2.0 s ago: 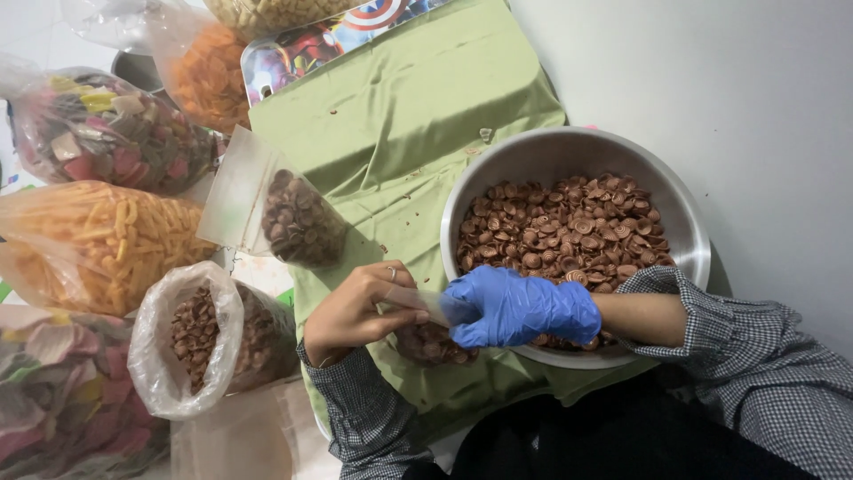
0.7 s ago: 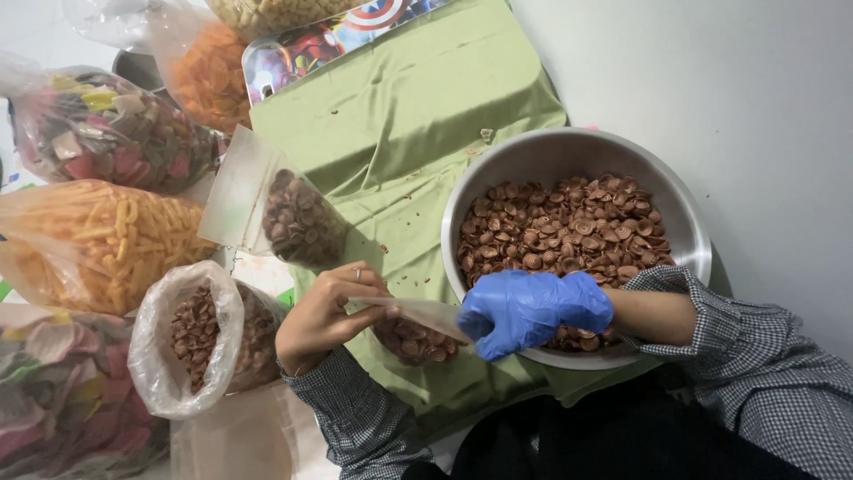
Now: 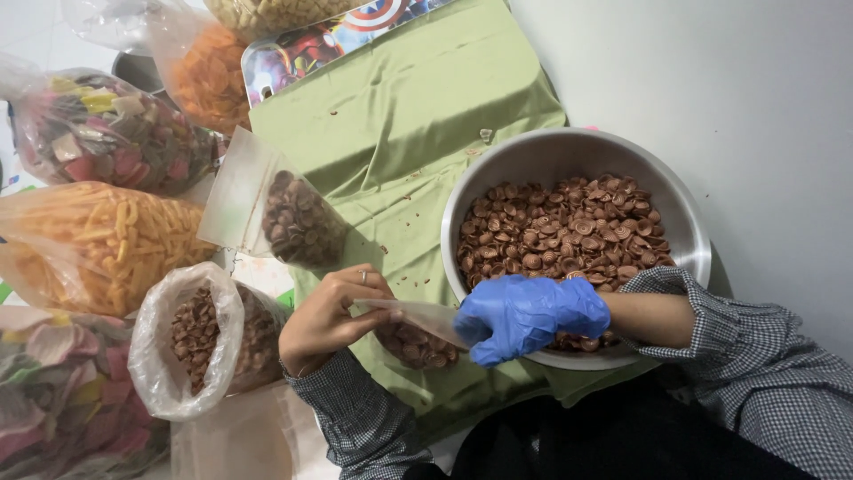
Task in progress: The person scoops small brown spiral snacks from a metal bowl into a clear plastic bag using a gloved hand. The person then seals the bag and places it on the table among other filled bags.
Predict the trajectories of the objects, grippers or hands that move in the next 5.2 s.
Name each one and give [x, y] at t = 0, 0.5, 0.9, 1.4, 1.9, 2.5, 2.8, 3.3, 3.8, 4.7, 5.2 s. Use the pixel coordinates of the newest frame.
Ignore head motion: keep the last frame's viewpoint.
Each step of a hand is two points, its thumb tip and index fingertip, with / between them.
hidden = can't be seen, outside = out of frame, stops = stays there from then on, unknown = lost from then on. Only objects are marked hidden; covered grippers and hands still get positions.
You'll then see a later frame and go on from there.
left hand: [397, 313]/[404, 316] [399, 316]/[407, 318] [402, 316]/[406, 317] [405, 318]/[409, 319] [405, 319]/[410, 325] [409, 318]/[407, 327] [415, 320]/[407, 332] [417, 321]/[411, 331] [423, 325]/[416, 333] [427, 328]/[417, 335] [433, 329]/[423, 334]
right hand: [479, 360]/[483, 348] [479, 356]/[479, 347] [476, 358]/[477, 348] [472, 358]/[479, 348] [469, 357]/[477, 348] [470, 357]/[478, 347] [470, 357]/[480, 347] [468, 361]/[475, 353] [464, 359]/[467, 350] stops

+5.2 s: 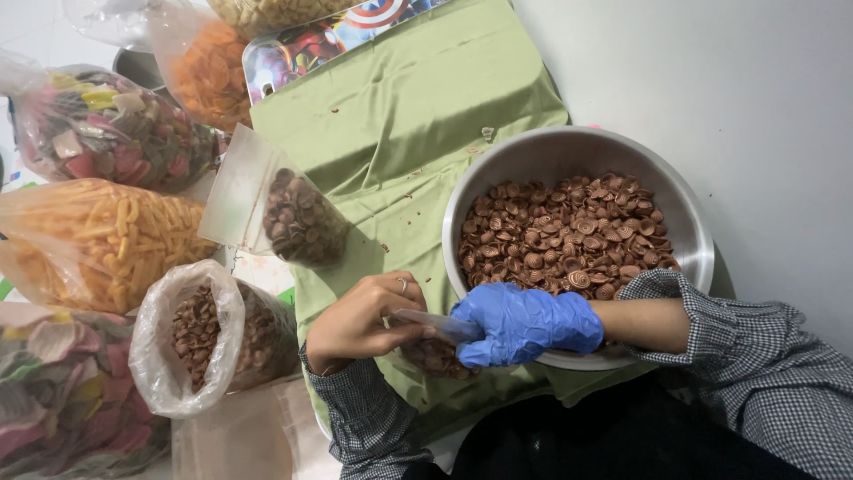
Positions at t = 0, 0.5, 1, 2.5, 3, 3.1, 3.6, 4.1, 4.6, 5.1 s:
small clear plastic bag of brown spiral snacks: [435, 341] [437, 340] [439, 337] [417, 335] [423, 336] [416, 332] [376, 192] [359, 197] stops
left hand: [434, 329]/[424, 334] [440, 342]/[437, 335] [445, 338]/[446, 334] [390, 318]/[389, 319] [420, 333]/[418, 328] [408, 315]/[405, 321] [346, 197]/[353, 202] [331, 198]/[334, 199] [336, 200]/[329, 196] [335, 199]/[296, 192]
right hand: [462, 356]/[471, 348] [455, 357]/[452, 349] [458, 347]/[445, 338] [457, 359]/[463, 338] [465, 359]/[464, 345] [447, 335]/[458, 331] [459, 232]/[464, 195] [460, 231]/[462, 199] [455, 232]/[455, 207] [456, 230]/[454, 209]

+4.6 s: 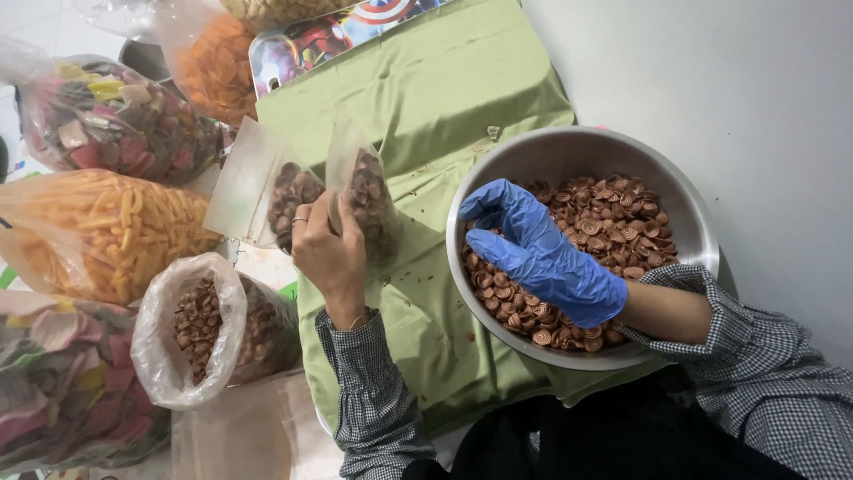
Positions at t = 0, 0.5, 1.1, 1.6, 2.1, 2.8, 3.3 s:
left hand: [341, 197]/[335, 193] [341, 196]/[302, 188] [326, 208]/[319, 208] [325, 211]/[314, 213] [328, 211]/[314, 215] [327, 212]/[314, 229] [317, 208]/[310, 206]

